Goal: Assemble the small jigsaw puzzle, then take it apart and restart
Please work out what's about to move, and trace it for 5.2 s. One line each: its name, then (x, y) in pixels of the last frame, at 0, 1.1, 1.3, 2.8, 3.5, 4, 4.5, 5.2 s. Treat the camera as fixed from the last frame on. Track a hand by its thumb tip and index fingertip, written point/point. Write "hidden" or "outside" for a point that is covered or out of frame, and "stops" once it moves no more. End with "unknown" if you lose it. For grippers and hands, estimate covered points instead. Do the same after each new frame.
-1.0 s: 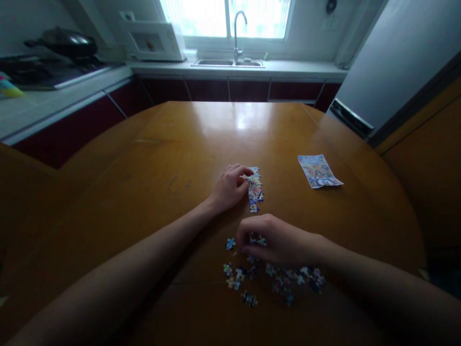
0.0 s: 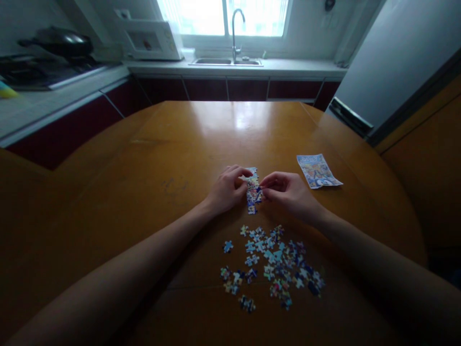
dark blue and white puzzle piece: (259, 190) (257, 199) stops
left hand: (245, 183)/(252, 178) (253, 201)/(264, 185) (253, 201)/(263, 184) (250, 196)/(257, 206) (240, 194)/(252, 204) (244, 193)/(259, 202) (240, 187)/(254, 191) (240, 187)/(252, 191)
right hand: (261, 192)/(261, 188) (260, 202)/(254, 195) (261, 202)/(256, 195) (264, 199)/(271, 203) (266, 195)/(271, 202) (267, 195)/(271, 201) (240, 276)/(244, 274) (251, 244)/(247, 250)

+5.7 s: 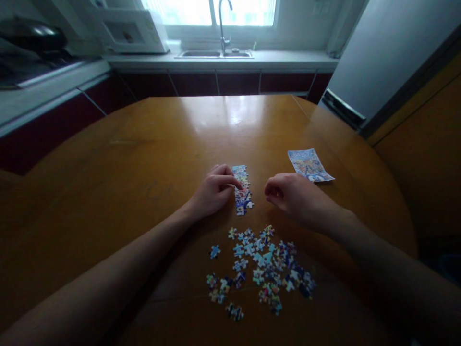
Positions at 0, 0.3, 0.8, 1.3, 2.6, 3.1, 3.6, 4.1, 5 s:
left hand: (229, 186)/(242, 191) (231, 185)/(242, 190) (232, 184)/(242, 190) (231, 185)/(242, 190) (245, 203)/(250, 192) (246, 204)/(251, 192) (232, 178)/(238, 178) stops
right hand: (271, 197)/(268, 202) (271, 200)/(270, 204) (300, 282)/(290, 285) (298, 272)/(292, 278) (251, 206)/(247, 208) (251, 206)/(252, 207) (258, 210)/(250, 215) (263, 199)/(255, 202) (264, 197)/(255, 199)

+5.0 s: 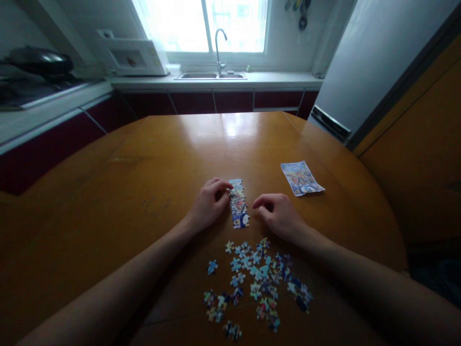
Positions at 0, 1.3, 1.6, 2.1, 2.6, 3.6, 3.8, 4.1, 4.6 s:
light blue edge puzzle piece: hidden hidden hidden hidden hidden (254, 180) (244, 178) stops
left hand: (228, 193)/(233, 191) (229, 193)/(234, 191) (229, 193)/(234, 191) (228, 193)/(234, 191) (229, 193)/(235, 192) (237, 199)/(244, 187) stops
right hand: (260, 209)/(252, 211) (259, 210)/(253, 212) (250, 223)/(242, 224) (253, 211)/(249, 215) (249, 268)/(252, 265) (254, 180)/(251, 179) (246, 178)/(245, 177) (244, 180)/(245, 179) (250, 175)/(247, 175)

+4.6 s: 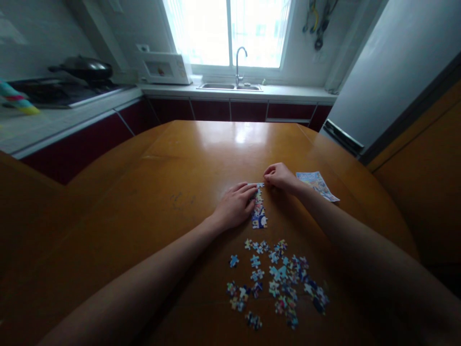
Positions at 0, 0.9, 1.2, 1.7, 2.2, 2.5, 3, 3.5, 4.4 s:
left hand: (255, 201)/(260, 189) (254, 201)/(259, 190) (253, 201)/(260, 190) (253, 200)/(259, 189) (253, 200)/(259, 190) (252, 200)/(259, 190) (253, 201)/(259, 191) (245, 188)/(250, 181) (243, 192)/(249, 189)
right hand: (266, 180)/(263, 180) (270, 189)/(262, 189) (269, 189)/(260, 189) (268, 189)/(260, 189) (270, 186)/(261, 181) (268, 187)/(259, 187) (267, 189)/(257, 189) (283, 183)/(273, 183) (281, 188)/(274, 191)

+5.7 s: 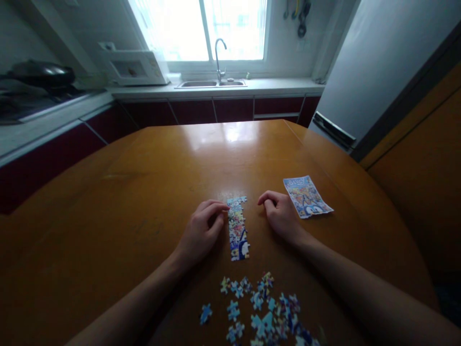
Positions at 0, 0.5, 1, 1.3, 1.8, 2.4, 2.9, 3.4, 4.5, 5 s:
pale blue patterned puzzle piece: (235, 286) (235, 286) (235, 286) (235, 286) (235, 286) (235, 286) (235, 286) hidden (252, 202) (244, 202)
left hand: (222, 213)/(230, 212) (223, 213)/(230, 212) (223, 213)/(230, 213) (224, 213)/(230, 213) (224, 214)/(230, 213) (224, 214)/(231, 213) (225, 214)/(231, 213) (224, 214)/(232, 213) (231, 219)/(243, 211) unknown
right hand: (266, 203)/(259, 208) (266, 203)/(259, 208) (266, 203)/(258, 207) (265, 203)/(258, 208) (265, 203)/(258, 207) (265, 203)/(258, 208) (265, 205)/(256, 209) (240, 290)/(237, 285) (254, 200)/(254, 199) (247, 201)/(246, 202)

